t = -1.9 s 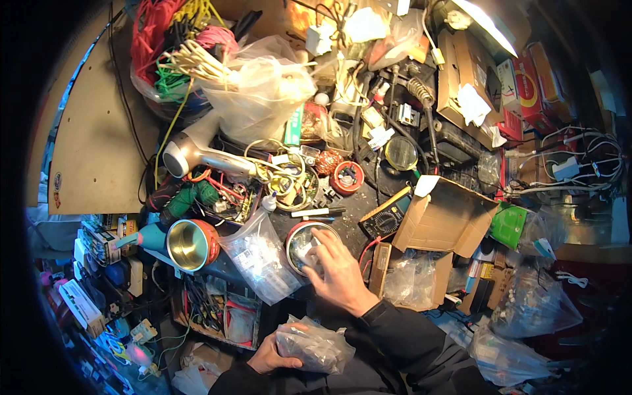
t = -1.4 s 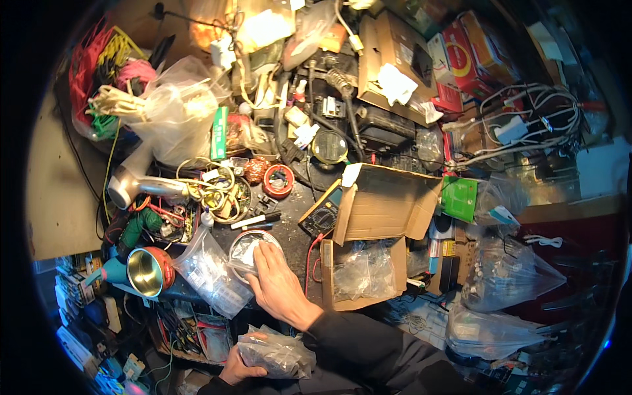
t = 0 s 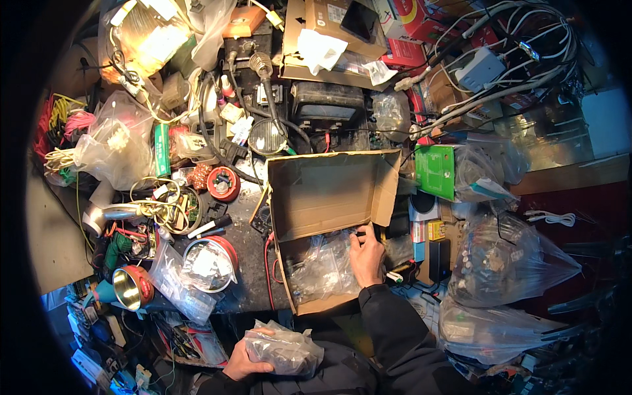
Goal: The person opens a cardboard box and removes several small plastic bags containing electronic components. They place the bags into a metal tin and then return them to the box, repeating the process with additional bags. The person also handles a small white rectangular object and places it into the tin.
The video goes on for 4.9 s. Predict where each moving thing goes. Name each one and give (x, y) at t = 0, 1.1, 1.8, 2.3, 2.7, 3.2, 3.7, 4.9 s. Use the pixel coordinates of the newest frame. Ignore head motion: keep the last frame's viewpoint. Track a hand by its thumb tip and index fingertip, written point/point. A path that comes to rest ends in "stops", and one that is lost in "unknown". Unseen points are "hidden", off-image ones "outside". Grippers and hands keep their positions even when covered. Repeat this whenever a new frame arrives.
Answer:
small clear bag with blue circuit board: (354, 235) (328, 240) (342, 250) (330, 255) hidden hidden hidden hidden
right hand: (353, 237)/(361, 229) (316, 241)/(329, 245) (362, 256)/(361, 253) (343, 247)/(342, 247) (341, 251)/(340, 238) (329, 261)/(326, 246) (337, 268)/(332, 248) (342, 268)/(337, 247)

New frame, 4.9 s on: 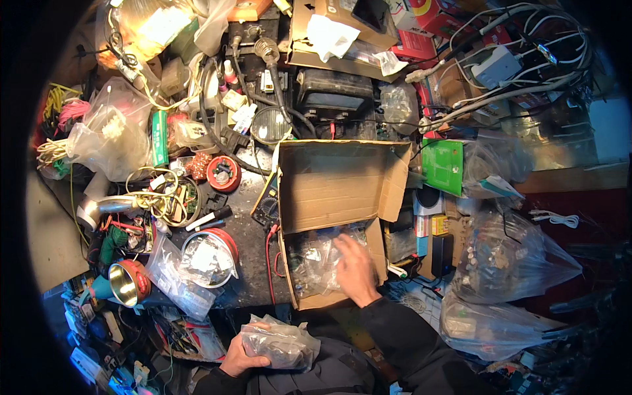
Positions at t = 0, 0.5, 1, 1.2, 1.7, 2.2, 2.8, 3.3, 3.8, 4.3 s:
larger crumpled clear bag of components: (322, 259) (322, 259) (328, 271) (325, 273) (322, 266) (340, 266) (342, 264) (333, 272) (358, 266) (340, 263)
right hand: (344, 261)/(340, 240) (344, 281)/(355, 263) (340, 282)/(339, 275) (326, 290)/(328, 266) (339, 278)/(335, 267) (356, 255)/(357, 244) (344, 260)/(352, 252) (362, 265)/(363, 257) (390, 256)/(393, 244) (345, 261)/(343, 251)

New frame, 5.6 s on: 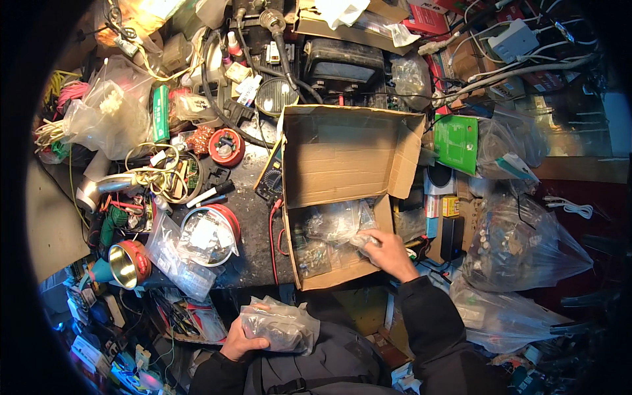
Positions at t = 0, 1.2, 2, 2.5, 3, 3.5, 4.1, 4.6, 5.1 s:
larger crumpled clear bag of components: (343, 226) (407, 232) (330, 232) (329, 231) (329, 231) (330, 226) (326, 221) stops
right hand: (366, 245)/(362, 235) (414, 236)/(410, 221) (308, 266)/(325, 232) (371, 237)/(381, 217) (318, 270)/(327, 255) (323, 251)/(341, 225) (323, 243)/(328, 215) (338, 240)/(343, 216) (354, 211)/(364, 203)

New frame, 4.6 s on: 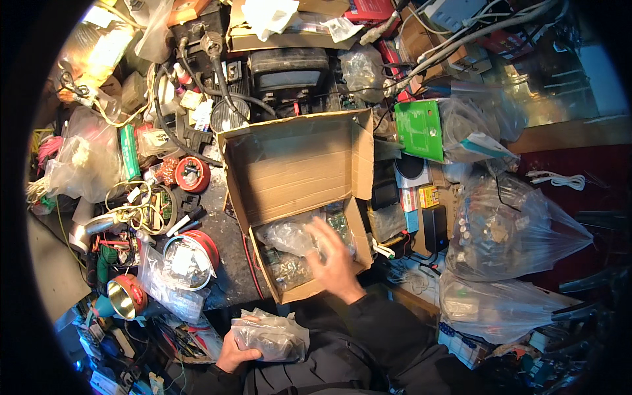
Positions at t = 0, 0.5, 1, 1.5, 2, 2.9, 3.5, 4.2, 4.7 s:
small clear bag with blue circuit board: hidden (334, 210) (335, 225) (344, 241) (330, 245) (327, 261) (328, 260) (338, 253) (340, 250)
right hand: (313, 249)/(315, 224) (328, 216)/(338, 206) (336, 231)/(341, 224) (340, 242)/(349, 229) (333, 250)/(334, 232) (344, 247)/(333, 248) (341, 252)/(335, 248) (343, 263)/(348, 256) (351, 254)/(350, 249)

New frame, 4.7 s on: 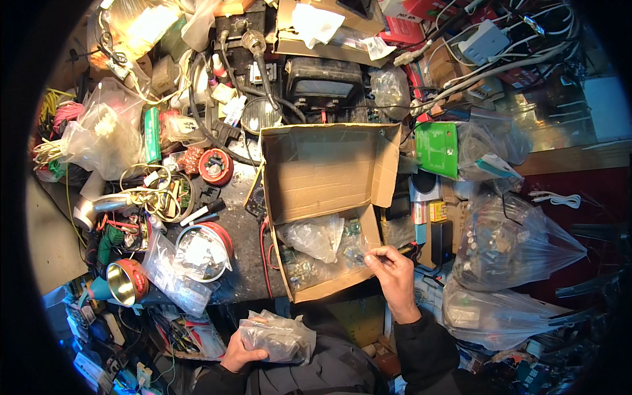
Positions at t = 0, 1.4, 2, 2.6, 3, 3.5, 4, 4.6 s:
small clear bag with blue circuit board: (357, 254) (347, 263) (342, 266) (342, 268) (342, 271) (343, 266) (351, 267) (369, 282)
right hand: (367, 258)/(366, 253) (366, 255)/(358, 247) (358, 256)/(348, 255) (356, 256)/(349, 249) (355, 256)/(346, 248) (358, 254)/(348, 247) (368, 255)/(357, 250) (382, 273)/(376, 267)

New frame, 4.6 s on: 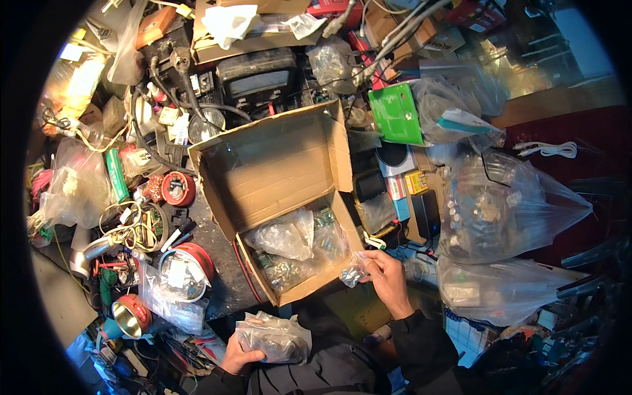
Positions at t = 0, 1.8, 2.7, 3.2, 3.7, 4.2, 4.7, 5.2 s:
small clear bag with blue circuit board: (354, 271) (353, 266) hidden hidden (328, 264) (339, 278) (351, 293) (329, 268)
larger crumpled clear bag of components: (283, 236) (322, 240) (309, 241) (306, 238) (332, 227) (319, 223) (333, 257) (316, 225)
right hand: (366, 259)/(359, 254) (332, 244)/(334, 255) (326, 264)/(334, 257) (308, 254)/(319, 220) (322, 235)/(330, 226) (312, 230)/(320, 226) (338, 268)/(348, 263) (320, 232)/(326, 212)

